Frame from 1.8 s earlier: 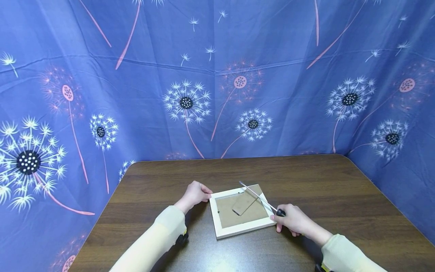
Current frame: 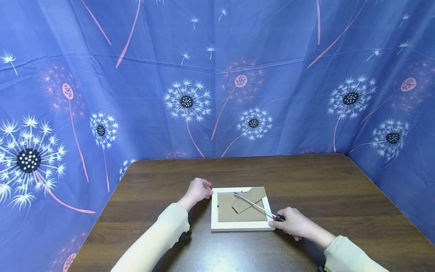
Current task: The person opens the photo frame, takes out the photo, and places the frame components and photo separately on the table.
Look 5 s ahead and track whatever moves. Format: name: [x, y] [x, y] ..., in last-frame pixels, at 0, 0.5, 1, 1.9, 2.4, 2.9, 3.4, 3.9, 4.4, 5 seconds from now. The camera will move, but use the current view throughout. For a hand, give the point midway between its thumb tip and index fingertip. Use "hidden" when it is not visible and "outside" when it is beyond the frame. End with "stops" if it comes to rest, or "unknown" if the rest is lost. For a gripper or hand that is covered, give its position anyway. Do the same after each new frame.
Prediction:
black and yellow screwdriver: [271, 215] [265, 211] [260, 208] [256, 206] [256, 206] [257, 209] [256, 205] [248, 195] [236, 189] [222, 185]
left hand: [216, 191] [213, 207] [217, 213] stops
right hand: [279, 228] [275, 220] [271, 214] [268, 211] [268, 212] [269, 215] [268, 211] [259, 196] [247, 187] [230, 177]

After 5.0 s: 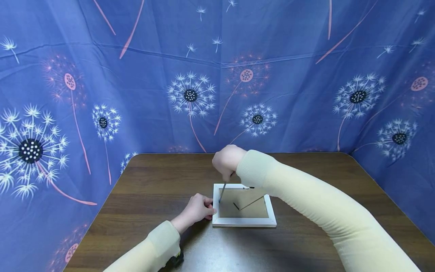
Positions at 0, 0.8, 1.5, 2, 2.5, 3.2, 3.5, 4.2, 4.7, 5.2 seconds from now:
black and yellow screwdriver: [226, 181] [219, 190] [245, 183] [261, 180] [279, 182] [307, 188] [314, 191] [318, 196] stops
right hand: [234, 174] [225, 177] [254, 184] [268, 183] [281, 191] [307, 195] [316, 199] [325, 202] [324, 207] [325, 210]

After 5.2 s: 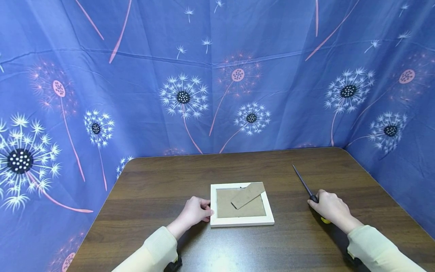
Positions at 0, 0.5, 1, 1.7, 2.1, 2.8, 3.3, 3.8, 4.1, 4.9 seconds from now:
left hand: [216, 210] [216, 210] [216, 210] [215, 211] [216, 211] [220, 214] [222, 223] [221, 222] [221, 221] [222, 216]
right hand: [321, 204] [319, 204] [319, 202] [300, 194] [271, 201] [237, 213] stops

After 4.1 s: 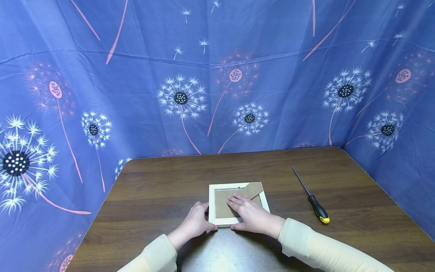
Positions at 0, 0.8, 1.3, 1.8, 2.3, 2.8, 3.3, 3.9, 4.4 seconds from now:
white photo frame: [239, 204] [240, 203] [240, 203] [241, 202] [242, 202] [244, 197] [246, 190] [246, 177] [248, 171]
left hand: [220, 222] [220, 216] [218, 214] [219, 214] [220, 211] [221, 200] [225, 192] [218, 189] [221, 186]
right hand: [234, 216] [235, 213] [234, 214] [235, 213] [238, 210] [240, 204] [246, 197] [256, 184] [261, 180]

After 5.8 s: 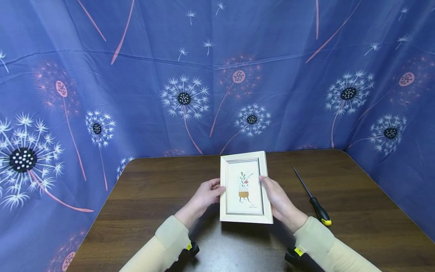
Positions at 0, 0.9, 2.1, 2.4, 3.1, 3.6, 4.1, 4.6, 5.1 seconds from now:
white photo frame: [245, 187] [243, 196] [244, 211] [243, 212] [229, 202] [225, 200] stops
left hand: [229, 185] [227, 193] [229, 209] [227, 210] [215, 199] [213, 198] [211, 197] stops
right hand: [260, 178] [260, 184] [263, 199] [260, 199] [246, 191] [243, 189] stops

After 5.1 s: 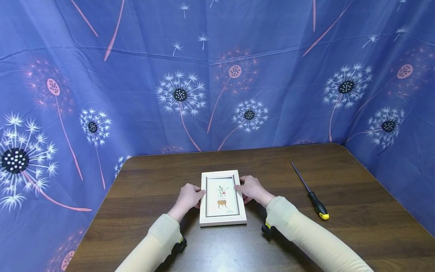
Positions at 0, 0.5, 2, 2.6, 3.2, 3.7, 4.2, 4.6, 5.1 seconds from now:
white photo frame: [222, 198] [217, 195] [224, 202] [232, 207] [239, 212] [242, 216] stops
left hand: [208, 193] [203, 191] [210, 197] [218, 203] [223, 208] [227, 211] stops
right hand: [239, 186] [233, 185] [242, 191] [251, 196] [258, 201] [262, 204] stops

